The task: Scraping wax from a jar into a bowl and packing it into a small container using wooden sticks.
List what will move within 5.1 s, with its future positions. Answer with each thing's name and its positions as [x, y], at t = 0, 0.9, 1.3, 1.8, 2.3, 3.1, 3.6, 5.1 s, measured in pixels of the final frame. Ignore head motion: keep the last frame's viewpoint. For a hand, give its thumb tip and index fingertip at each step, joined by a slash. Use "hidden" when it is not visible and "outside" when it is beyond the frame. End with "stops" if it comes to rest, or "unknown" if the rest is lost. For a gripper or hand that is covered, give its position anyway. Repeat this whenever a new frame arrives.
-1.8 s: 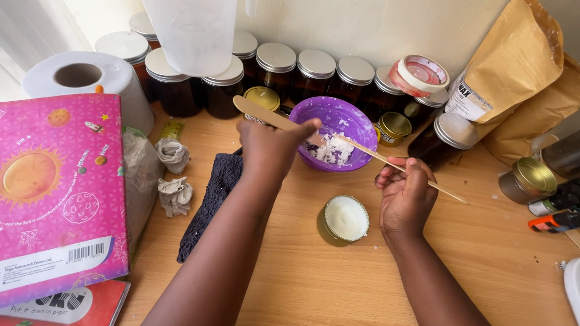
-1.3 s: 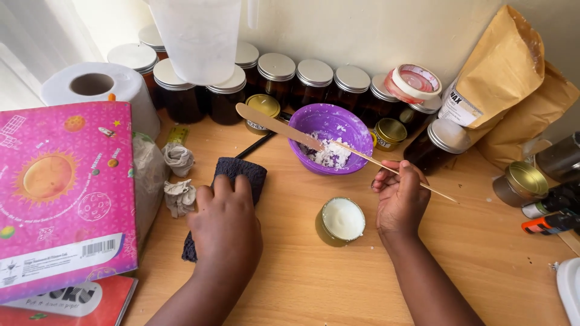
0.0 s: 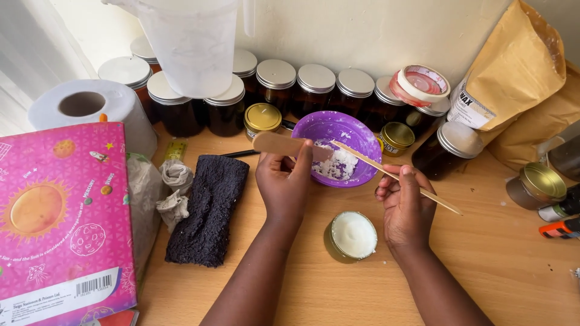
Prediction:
flat wooden stick: [292, 148] [281, 151] [285, 152] [293, 152] [309, 148] [295, 153] [289, 151] [305, 157]
flat wooden stick: [396, 177] [375, 174] [375, 170] [379, 166] [386, 163] [396, 166] [371, 174] [377, 168]
left hand: [312, 145]/[306, 146] [282, 135]/[291, 134] [288, 136]/[295, 132] [297, 138]/[304, 136] [325, 146]/[320, 131] [296, 155]/[303, 155] [289, 152]/[295, 147] [303, 162]/[314, 160]
right hand: [404, 167]/[387, 166] [383, 177]/[372, 160] [384, 173]/[375, 157] [387, 169]/[376, 152] [405, 164]/[386, 148] [415, 171]/[392, 160] [386, 176]/[366, 169] [392, 171]/[373, 162]

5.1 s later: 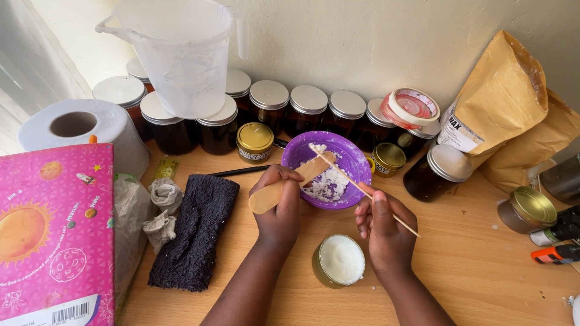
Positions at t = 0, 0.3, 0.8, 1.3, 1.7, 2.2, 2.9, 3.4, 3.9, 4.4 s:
flat wooden stick: [292, 180] [285, 178] [285, 179] [282, 171] [281, 166] [280, 172] [299, 189] [287, 175] [285, 178] [293, 186]
flat wooden stick: [364, 191] [377, 188] [369, 191] [383, 188] [363, 192] [390, 186] [379, 185] [374, 181] [382, 185] [368, 191]
left hand: [290, 185]/[301, 183] [281, 181]/[293, 181] [282, 181]/[295, 179] [284, 171]/[285, 171] [275, 154]/[283, 166] [272, 162]/[282, 172] [295, 176]/[311, 179] [281, 172]/[287, 170] [265, 172]/[287, 178] [278, 166]/[298, 179]
right hand: [379, 195]/[362, 185] [391, 190]/[373, 179] [382, 193]/[364, 183] [397, 192]/[379, 179] [381, 199]/[361, 187] [404, 189]/[388, 178] [396, 185]/[377, 179] [399, 183]/[393, 173] [410, 184]/[396, 188] [392, 190]/[377, 198]

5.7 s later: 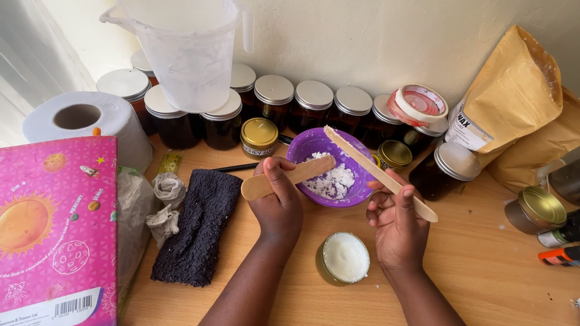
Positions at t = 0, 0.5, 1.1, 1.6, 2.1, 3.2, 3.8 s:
flat wooden stick: [288, 177] [282, 177] [298, 172] [295, 171] [286, 170] [300, 172] [288, 172]
flat wooden stick: [381, 175] [382, 198] [375, 176] [379, 183] [380, 184] [384, 178] [388, 178]
left hand: [268, 163]/[292, 170] [257, 163]/[284, 171] [304, 160]/[299, 154] [293, 165]/[300, 147] [262, 176]/[285, 168] [285, 170]/[288, 167] [273, 159]/[278, 152]
right hand: [411, 188]/[389, 171] [410, 202]/[393, 209] [402, 181]/[394, 175] [416, 177]/[401, 184] [407, 180]/[403, 189] [411, 189]/[410, 185] [431, 185]/[420, 194]

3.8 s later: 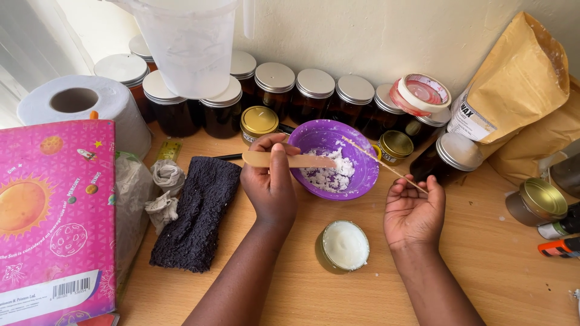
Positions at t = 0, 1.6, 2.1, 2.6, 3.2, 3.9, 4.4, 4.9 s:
flat wooden stick: [390, 168] [394, 170] [396, 172] [393, 170] [393, 170] [403, 185] [440, 196] [423, 190]
small gold tin of white wax: [343, 247] [343, 247] [343, 247] [343, 247] [347, 245] [348, 243] [345, 238] [352, 241]
right hand: [434, 176]/[422, 185] [446, 168]/[417, 181] [447, 170]/[418, 182] [448, 173]/[421, 174] [451, 170]/[422, 170] [453, 168]/[430, 179] [484, 149]/[464, 162] [445, 153]/[448, 125]

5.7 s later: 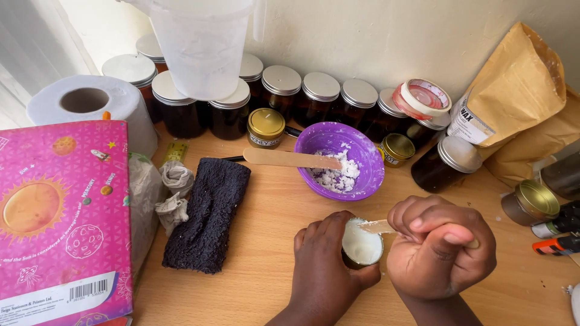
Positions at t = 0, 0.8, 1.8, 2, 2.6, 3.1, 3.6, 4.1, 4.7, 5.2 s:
flat wooden stick: [412, 232] [429, 214] [462, 221] [454, 225] [426, 230] [433, 215] [423, 215] [453, 229] [422, 223] [418, 217]
small gold tin of white wax: [362, 244] [361, 243] [364, 245] [366, 246] [366, 247] [367, 247] [369, 251] [371, 251] [370, 252] [374, 255]
left hand: [375, 266]/[353, 220] [372, 265]/[361, 233] [392, 288]/[341, 205] [379, 272]/[362, 225] [376, 274]/[361, 235] [378, 273]/[364, 232] [383, 280]/[361, 229] [378, 278]/[363, 230] [376, 283]/[360, 227] [382, 287]/[361, 235]
right hand: [460, 231]/[422, 231] [505, 191]/[458, 200] [572, 193]/[501, 205] [530, 209]/[474, 216] [484, 223]/[439, 228] [511, 191]/[464, 201] [499, 170]/[466, 191] [524, 207]/[470, 218] [476, 203]/[435, 213] [485, 166]/[460, 188]

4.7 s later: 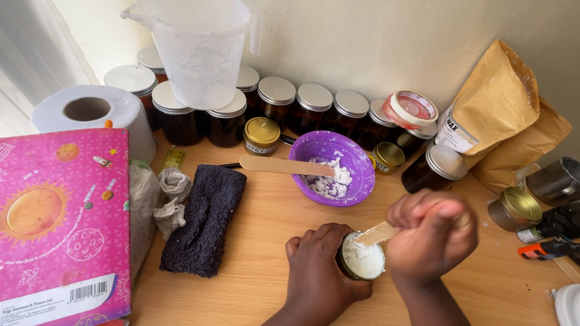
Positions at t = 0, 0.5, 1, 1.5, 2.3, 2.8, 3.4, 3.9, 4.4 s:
flat wooden stick: [407, 226] [407, 222] [444, 225] [426, 231] [416, 220] [417, 221] [426, 220] [430, 231] [406, 231]
left hand: [367, 286]/[352, 232] [373, 290]/[353, 240] [380, 298]/[350, 226] [369, 290]/[361, 244] [368, 290]/[364, 244] [373, 291]/[364, 241] [368, 298]/[348, 222] [371, 289]/[360, 243] [369, 292]/[360, 241]
right hand: [454, 207]/[420, 217] [468, 174]/[445, 194] [519, 194]/[469, 209] [484, 211]/[442, 223] [478, 177]/[442, 198] [482, 175]/[452, 196] [492, 184]/[454, 202] [486, 205]/[445, 221] [446, 203]/[416, 218]

